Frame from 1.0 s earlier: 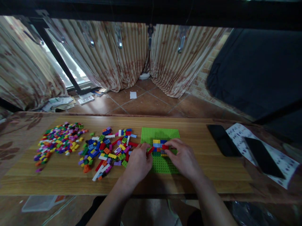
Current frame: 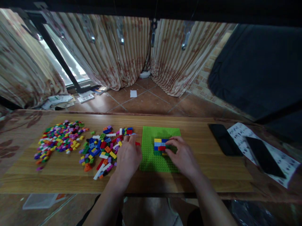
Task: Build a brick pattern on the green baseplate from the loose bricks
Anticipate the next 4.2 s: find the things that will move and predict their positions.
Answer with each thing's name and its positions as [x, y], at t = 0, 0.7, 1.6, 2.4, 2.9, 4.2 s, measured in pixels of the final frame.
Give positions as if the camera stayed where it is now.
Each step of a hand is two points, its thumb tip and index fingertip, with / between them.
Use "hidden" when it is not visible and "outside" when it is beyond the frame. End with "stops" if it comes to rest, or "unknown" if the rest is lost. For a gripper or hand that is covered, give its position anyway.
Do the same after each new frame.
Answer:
left hand: [136, 146]/[138, 137] [159, 146]/[155, 136] [159, 145]/[156, 137] [157, 149]/[158, 139] stops
right hand: [168, 148]/[165, 145] [166, 146]/[170, 137] [166, 145]/[168, 139] [169, 144]/[168, 140] [167, 146]/[166, 140] [164, 149]/[161, 140]

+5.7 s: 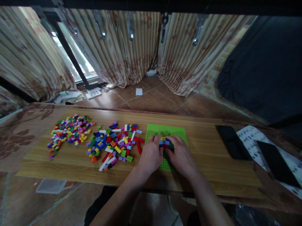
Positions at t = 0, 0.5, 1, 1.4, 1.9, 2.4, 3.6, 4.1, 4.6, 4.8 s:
left hand: [160, 148]/[162, 138] [159, 147]/[161, 136] [149, 141]/[153, 132] [153, 144]/[156, 136] [154, 145]/[156, 137] [156, 141]/[162, 137] [151, 140]/[156, 137] unknown
right hand: [168, 147]/[165, 138] [168, 147]/[166, 137] [178, 137]/[176, 134] [170, 142]/[168, 139] [168, 144]/[166, 141] [161, 144]/[160, 143] unknown

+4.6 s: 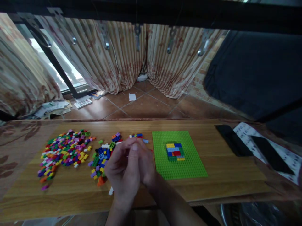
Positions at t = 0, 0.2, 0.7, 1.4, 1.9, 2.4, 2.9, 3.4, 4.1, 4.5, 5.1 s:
small orange brick: hidden [147, 138] [168, 149] [176, 153] [173, 153] [173, 153] hidden hidden hidden [172, 153] [172, 153]
left hand: [136, 146]/[135, 140] [141, 140]/[138, 136] [170, 148]/[168, 147] [167, 152]/[170, 151] [169, 155]/[171, 152] [169, 152]/[168, 149] [170, 152]/[168, 147] [170, 152]/[167, 147] [170, 152]/[168, 147] [164, 150]/[168, 146] [170, 154]/[170, 149]
right hand: [130, 149]/[123, 145] [150, 140]/[145, 135] [169, 153]/[162, 143] [177, 155]/[173, 153] [177, 155]/[173, 150] [183, 147]/[181, 141] [176, 151]/[179, 140] [176, 150]/[177, 142] [175, 150]/[176, 142] [190, 144]/[185, 139] [181, 150]/[178, 144]

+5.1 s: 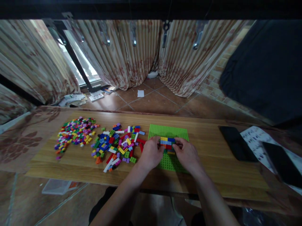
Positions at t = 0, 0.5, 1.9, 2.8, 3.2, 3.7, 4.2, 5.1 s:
long red brick: [141, 141] [141, 141] [142, 139] [159, 138] [163, 141] [168, 141] [163, 142] [161, 139]
left hand: [162, 147]/[163, 142] [163, 147]/[164, 143] [141, 141]/[143, 141] [159, 139]/[162, 139] [166, 142]/[168, 139] [155, 140]/[159, 136] [158, 143]/[162, 139] [162, 141]/[163, 139]
right hand: [174, 144]/[173, 140] [175, 143]/[173, 139] [179, 139]/[177, 136] [175, 139]/[173, 134] [164, 150]/[163, 136] [167, 146]/[166, 135] [163, 148]/[162, 137] [162, 146]/[161, 136]

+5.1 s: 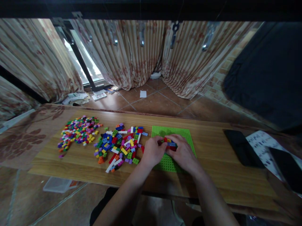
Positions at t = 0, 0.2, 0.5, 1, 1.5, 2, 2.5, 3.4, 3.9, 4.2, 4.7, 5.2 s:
long red brick: [165, 141] [165, 141] [165, 141] [166, 141] [166, 142] [165, 139] [144, 147] hidden hidden hidden hidden hidden
small lime green brick: [135, 161] [135, 161] [135, 161] [135, 161] [135, 161] [135, 161] [135, 161] [135, 162] [153, 154] [168, 152] stops
left hand: [165, 143]/[167, 141] [165, 144]/[167, 142] [165, 144]/[167, 142] [165, 143]/[167, 142] [163, 141]/[166, 142] [140, 128]/[141, 125] [125, 125]/[125, 123] [106, 125]/[107, 123] [136, 132]/[137, 129] [158, 145]/[161, 144] [162, 150]/[164, 152] [165, 150]/[167, 151]
right hand: [166, 148]/[164, 138] [165, 149]/[164, 138] [165, 148]/[164, 138] [165, 148]/[164, 138] [165, 148]/[165, 138] [164, 147]/[166, 133] [143, 154]/[143, 141] [137, 165]/[136, 162] [156, 157]/[153, 155] [171, 154]/[169, 152] [169, 154]/[167, 151] [174, 153]/[171, 152]

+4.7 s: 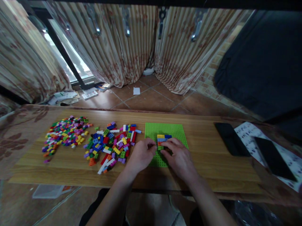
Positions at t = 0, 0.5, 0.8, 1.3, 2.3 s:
right hand: [163, 150]/[160, 147] [167, 149]/[165, 148] [166, 150]/[163, 149] [165, 149]/[163, 150] [180, 135]/[178, 136]

